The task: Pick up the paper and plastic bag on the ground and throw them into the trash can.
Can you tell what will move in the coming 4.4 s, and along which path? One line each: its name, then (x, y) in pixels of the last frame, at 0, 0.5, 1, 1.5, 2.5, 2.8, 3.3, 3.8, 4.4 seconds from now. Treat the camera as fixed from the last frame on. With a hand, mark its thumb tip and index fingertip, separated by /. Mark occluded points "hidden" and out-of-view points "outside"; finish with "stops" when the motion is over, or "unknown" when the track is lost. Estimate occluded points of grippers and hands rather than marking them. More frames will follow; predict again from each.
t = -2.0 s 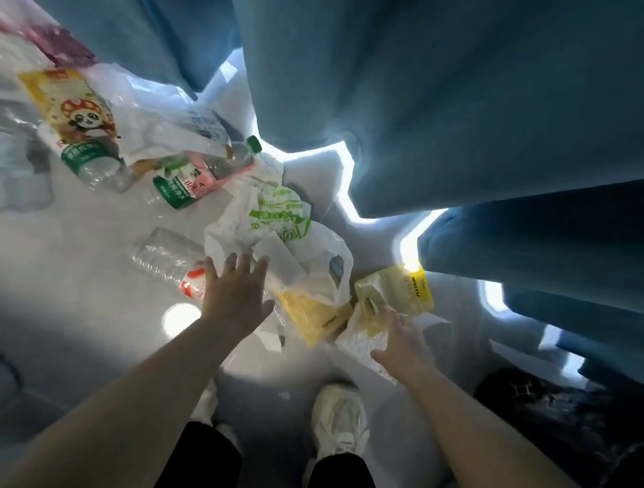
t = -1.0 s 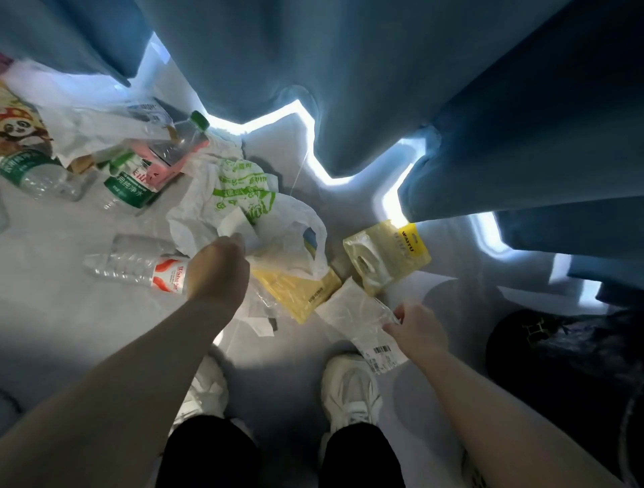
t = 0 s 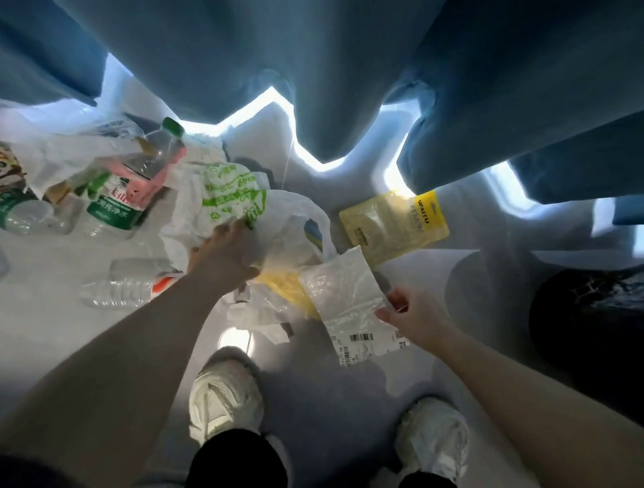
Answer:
white paper card: (258, 242) (275, 248) (635, 296) outside hidden hidden hidden hidden hidden
white plastic pouch with barcode: (351, 305) (383, 291) outside outside stops
white plastic bag with green print: (247, 213) (247, 213) (247, 213) (247, 213) (247, 213) (247, 213) (256, 223) (256, 206) (339, 174)
left hand: (255, 268)/(241, 227) (284, 241)/(272, 226) outside outside (279, 310)/(268, 258) (262, 289)/(243, 227) (239, 249)/(234, 243) (237, 238)/(230, 225) (298, 225)/(284, 196)
right hand: (377, 308)/(384, 308) (448, 324)/(467, 328) outside outside (388, 320)/(397, 267) (352, 302)/(369, 262) (332, 311)/(363, 282) (345, 325)/(347, 325) (542, 443)/(548, 455)

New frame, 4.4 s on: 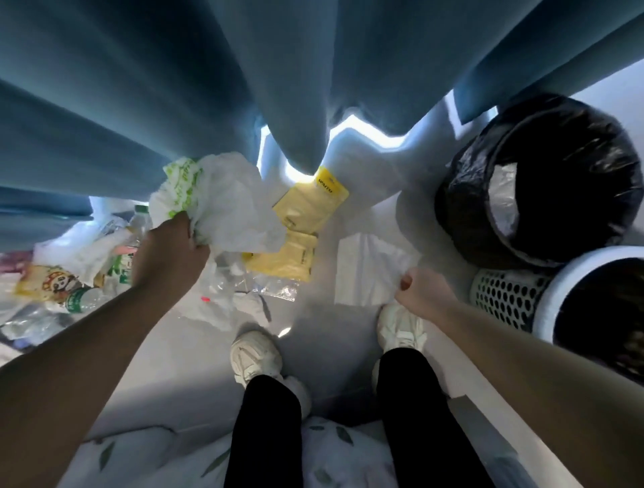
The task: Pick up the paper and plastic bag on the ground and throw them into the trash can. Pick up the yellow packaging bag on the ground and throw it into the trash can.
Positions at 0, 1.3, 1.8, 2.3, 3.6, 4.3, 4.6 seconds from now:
white plastic bag with green print: (216, 206) outside (562, 170) (521, 181) hidden hidden hidden
yellow packaging bag: (311, 202) (311, 202) (311, 202) (311, 202) (311, 202) (341, 218) (348, 226)
yellow packaging bag: (283, 256) (283, 256) (283, 256) (283, 256) (283, 256) (286, 254) (292, 246)
left hand: (201, 241)/(189, 232) (578, 164)/(595, 154) (517, 220)/(514, 189) (499, 229)/(496, 191) (277, 260)/(279, 224) (268, 253)/(275, 242) (280, 240)/(280, 234)
right hand: (402, 292)/(401, 296) outside (544, 222)/(543, 185) (504, 232)/(513, 191) (323, 222)/(298, 198) (351, 223)/(343, 215) (360, 224)/(344, 197)

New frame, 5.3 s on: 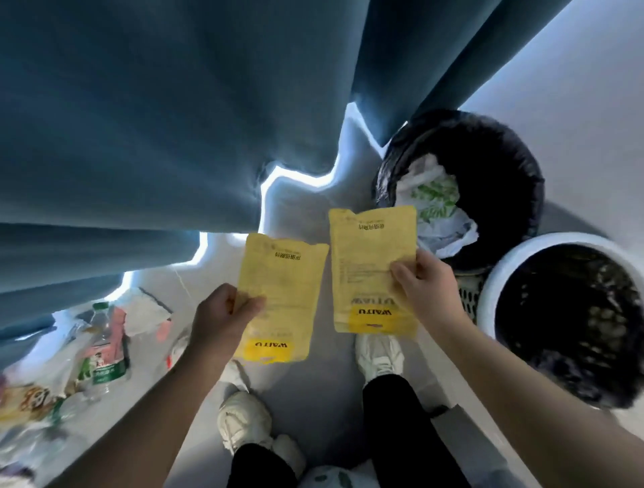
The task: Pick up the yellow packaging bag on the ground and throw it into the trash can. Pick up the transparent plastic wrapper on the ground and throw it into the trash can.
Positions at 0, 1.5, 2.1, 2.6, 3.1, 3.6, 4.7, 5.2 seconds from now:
yellow packaging bag: (374, 270) (448, 223) stops
yellow packaging bag: (281, 298) (416, 186) stops
crumpled white paper scrap: (234, 375) (234, 375) (234, 375) (238, 374) (215, 385) (262, 339) (447, 191) (421, 208)
transparent plastic wrapper: (232, 344) (232, 344) (232, 344) (243, 335) (264, 328) (340, 278) (434, 194) (434, 194)
left hand: (265, 299)/(241, 314) (317, 325)/(285, 276) (231, 385)/(201, 360) (235, 364)/(224, 353) (220, 384)/(213, 374) (265, 320)/(255, 307) (475, 209)/(452, 161) (425, 242)/(428, 188)
right hand: (395, 265)/(397, 271) (375, 296)/(370, 244) (281, 345)/(258, 314) (266, 326)/(242, 318) (278, 331)/(275, 328) (361, 290)/(360, 286) (512, 221)/(515, 186) (454, 237)/(451, 186)

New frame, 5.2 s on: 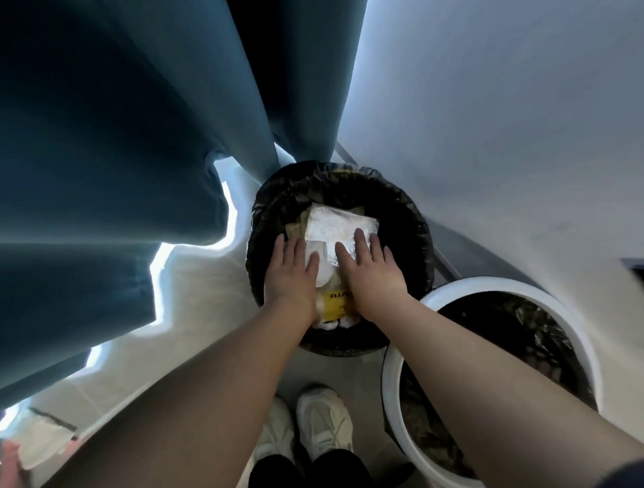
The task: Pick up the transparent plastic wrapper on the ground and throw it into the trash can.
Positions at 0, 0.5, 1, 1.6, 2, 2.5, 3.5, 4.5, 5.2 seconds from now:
small clear plastic wrapper: (177, 449) (177, 449) (177, 449) (177, 449) (177, 449) (206, 441) outside (295, 321) (346, 256)
light blue plastic packet: (187, 397) (187, 397) (187, 397) (187, 397) (187, 397) (199, 405) (187, 426) (324, 254) (324, 254)
left hand: (323, 309)/(316, 244) (326, 300)/(322, 248) (267, 374)/(249, 299) outside (173, 485)/(135, 461) (196, 441)/(165, 425) outside (260, 318)/(264, 292) (302, 324)/(283, 255)
right hand: (357, 293)/(342, 236) (349, 295)/(340, 248) (334, 351)/(349, 272) outside/(152, 443) (206, 434)/(178, 404) (213, 413)/(177, 395) (164, 458)/(165, 482) (389, 288)/(399, 275) (383, 317)/(395, 251)

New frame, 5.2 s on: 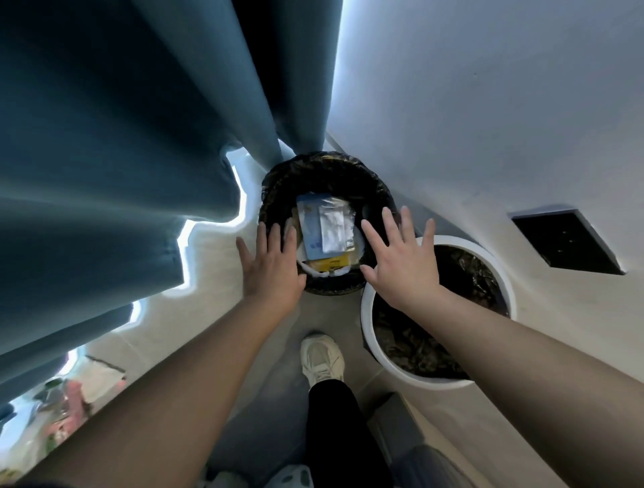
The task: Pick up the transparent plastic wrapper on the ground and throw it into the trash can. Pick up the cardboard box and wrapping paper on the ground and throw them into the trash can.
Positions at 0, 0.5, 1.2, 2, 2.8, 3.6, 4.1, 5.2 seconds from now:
white and brown wrapping paper bag: (26, 444) (26, 444) (26, 444) (26, 444) outside outside (247, 270) (312, 230)
white tissue paper: (99, 378) (99, 378) (99, 378) (99, 378) (53, 426) outside (338, 266) (334, 216)
left hand: (303, 267)/(288, 219) (186, 403)/(151, 360) outside (50, 446)/(16, 446) outside outside (215, 324)/(217, 305) (263, 285)/(246, 243)
right hand: (358, 259)/(366, 214) (248, 356)/(239, 302) outside (109, 401)/(82, 378) (52, 439)/(52, 427) outside (351, 285)/(347, 276) (343, 256)/(331, 213)

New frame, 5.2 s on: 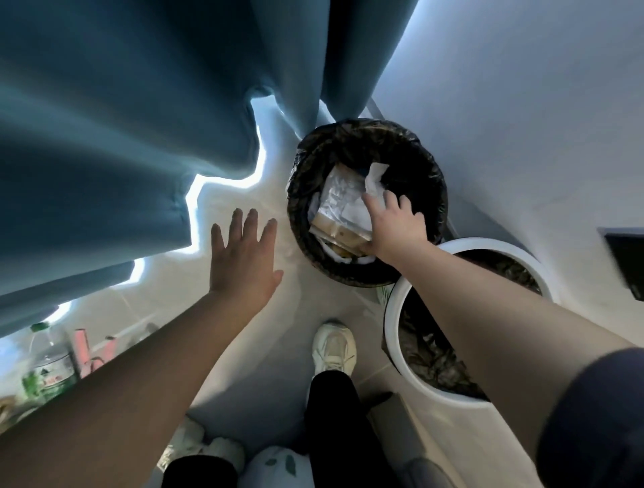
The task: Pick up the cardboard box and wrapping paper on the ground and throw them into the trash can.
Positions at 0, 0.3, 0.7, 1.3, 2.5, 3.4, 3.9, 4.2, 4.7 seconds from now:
pink cardboard strips: (91, 352) (91, 352) (91, 352) (91, 352) (81, 343) (70, 351) outside outside (158, 312)
white and green wrapper: (30, 383) (30, 383) (30, 383) (30, 383) (30, 383) (3, 404) outside outside outside
left hand: (282, 264)/(270, 214) (251, 288)/(230, 226) (149, 388)/(101, 318) outside (77, 438)/(57, 430) outside outside outside outside
right hand: (372, 245)/(368, 195) (353, 268)/(352, 205) (240, 354)/(223, 281) outside (84, 374)/(78, 361) (76, 373)/(76, 375) outside outside (142, 387)/(134, 390)

